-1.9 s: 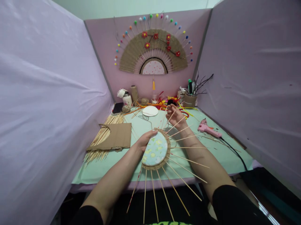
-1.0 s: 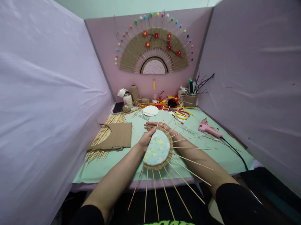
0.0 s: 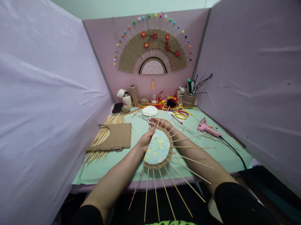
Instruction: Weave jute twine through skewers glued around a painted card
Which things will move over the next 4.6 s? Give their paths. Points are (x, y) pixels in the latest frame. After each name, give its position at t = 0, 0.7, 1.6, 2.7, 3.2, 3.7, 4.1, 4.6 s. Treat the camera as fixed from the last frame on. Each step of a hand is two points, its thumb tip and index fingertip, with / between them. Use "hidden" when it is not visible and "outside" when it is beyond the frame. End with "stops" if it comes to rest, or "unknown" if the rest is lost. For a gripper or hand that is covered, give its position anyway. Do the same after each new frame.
painted semicircular card with skewers: (158, 148) (160, 150) (150, 137) (150, 141) (153, 143) (153, 144) (154, 147) (151, 142)
jute twine strand: (149, 120) (166, 120) (166, 128) (166, 129) (169, 130) (167, 130) (169, 128) (166, 132)
left hand: (156, 127)/(160, 127) (160, 131)/(162, 130) (144, 120)/(143, 119) (145, 121)/(145, 121) (150, 124)/(152, 123) (154, 127)/(157, 127) (155, 130)/(157, 130) (148, 124)/(150, 124)
right hand: (153, 119)/(152, 118) (172, 107)/(171, 107) (164, 118)/(165, 118) (169, 114)/(171, 117) (168, 110)/(168, 109) (167, 109)/(168, 109) (173, 107)/(174, 108) (163, 118)/(167, 119)

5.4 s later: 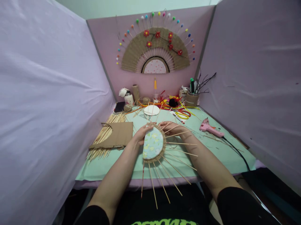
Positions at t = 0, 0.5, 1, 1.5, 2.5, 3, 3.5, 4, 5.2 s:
painted semicircular card with skewers: (154, 143) (153, 142) (152, 141) (150, 140) (144, 133) (145, 133) (149, 134) (151, 132) (146, 130)
jute twine strand: (167, 137) (167, 136) (166, 134) (170, 128) (164, 132) (161, 132) (162, 131) (163, 130) (165, 129)
left hand: (154, 127)/(156, 123) (153, 128)/(156, 121) (152, 127)/(155, 121) (150, 126)/(152, 121) (139, 120)/(142, 114) (141, 121)/(145, 118) (145, 123)/(146, 120) (146, 122)/(150, 120) (142, 124)/(146, 117)
right hand: (158, 130)/(157, 129) (161, 128)/(160, 128) (164, 127)/(163, 125) (173, 113)/(174, 114) (164, 129)/(168, 130) (156, 126)/(153, 122) (154, 125)/(154, 122) (155, 123)/(155, 121) (165, 117)/(164, 116)

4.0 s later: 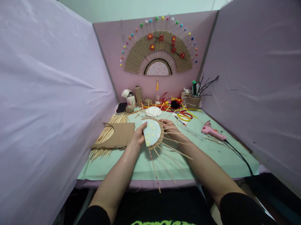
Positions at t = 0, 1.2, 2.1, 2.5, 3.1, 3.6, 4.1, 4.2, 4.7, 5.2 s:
painted semicircular card with skewers: (153, 133) (148, 131) (143, 128) (143, 127) (146, 129) (149, 125) (146, 126) (144, 125) (141, 124) (139, 123)
left hand: (148, 123)/(152, 121) (144, 125)/(148, 118) (138, 121)/(142, 117) (138, 121)/(142, 116) (143, 123)/(146, 119) (147, 124)/(149, 118) (146, 126)/(147, 118) (144, 126)/(145, 116) (141, 126)/(142, 115) (139, 125)/(139, 114)
right hand: (157, 124)/(157, 122) (167, 119)/(165, 118) (167, 121)/(165, 122) (161, 131)/(162, 133) (156, 126)/(154, 121) (160, 120)/(158, 119) (159, 122)/(157, 121) (159, 123)/(157, 121) (164, 122)/(162, 121) (180, 111)/(181, 112)

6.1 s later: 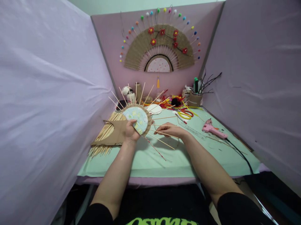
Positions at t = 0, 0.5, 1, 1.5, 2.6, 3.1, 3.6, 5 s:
painted semicircular card with skewers: (138, 119) (136, 119) (134, 118) (135, 119) (142, 118) (139, 117) (132, 116) (134, 116)
jute twine strand: (158, 131) (163, 130) (166, 130) (151, 131) (159, 128) (157, 128) (158, 127) (152, 133)
left hand: (137, 120)/(139, 111) (135, 120)/(136, 110) (134, 119)/(133, 110) (134, 119)/(133, 112) (145, 120)/(143, 113) (147, 121)/(148, 113) (143, 119)/(143, 111) (144, 118)/(145, 113)
right hand: (158, 132)/(155, 134) (166, 125)/(163, 125) (176, 112)/(177, 114) (152, 138)/(149, 140) (156, 121)/(154, 120) (155, 123)/(152, 123) (160, 122)/(161, 125) (153, 140)/(155, 143)

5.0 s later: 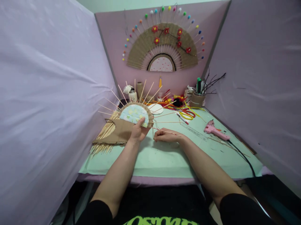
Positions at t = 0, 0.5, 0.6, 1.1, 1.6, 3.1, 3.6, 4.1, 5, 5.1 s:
painted semicircular card with skewers: (136, 115) (136, 115) (135, 115) (130, 114) (135, 116) (141, 117) (138, 116) (137, 116) (148, 120) (151, 120)
jute twine strand: (154, 133) (154, 133) (156, 132) (165, 130) (158, 131) (166, 127) (166, 126) (165, 127) (171, 128) (171, 128)
left hand: (145, 117)/(147, 113) (144, 116)/(144, 111) (144, 115)/(143, 111) (143, 115)/(138, 109) (144, 115)/(144, 111) (150, 119)/(150, 117) (147, 118)/(148, 116) (146, 117)/(146, 115) (155, 123)/(156, 121) (158, 126)/(159, 124)
right hand: (154, 139)/(156, 143) (155, 139)/(157, 142) (158, 135)/(160, 138) (175, 125)/(175, 128) (149, 146)/(151, 148) (168, 118)/(168, 119) (173, 117)/(173, 118) (175, 116)/(176, 118) (172, 115)/(172, 117) (172, 113)/(172, 115)

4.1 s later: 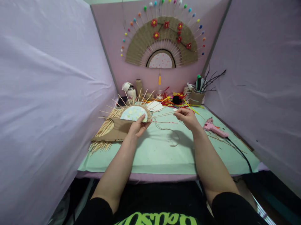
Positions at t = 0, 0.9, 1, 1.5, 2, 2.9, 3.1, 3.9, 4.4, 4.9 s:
painted semicircular card with skewers: (135, 114) (148, 117) (150, 118) (151, 119) (149, 118) (141, 115) (144, 115) (153, 120) (154, 120) (147, 117)
jute twine strand: (165, 125) (170, 125) stops
left hand: (145, 115)/(145, 113) (154, 121)/(155, 119) (157, 124)/(158, 121) (159, 126)/(159, 123) (157, 126)/(158, 122) (151, 120)/(151, 117) (152, 122)/(153, 119) (157, 126)/(162, 120) (157, 129)/(162, 122) (151, 122)/(156, 115)
right hand: (174, 113)/(175, 115) (171, 112)/(171, 114) (171, 111)/(171, 113) (172, 110)/(172, 113) (172, 110)/(172, 112) (177, 109)/(178, 110) (180, 109)/(179, 111) (171, 113)/(175, 114) (170, 116)/(174, 114) (176, 110)/(177, 112)

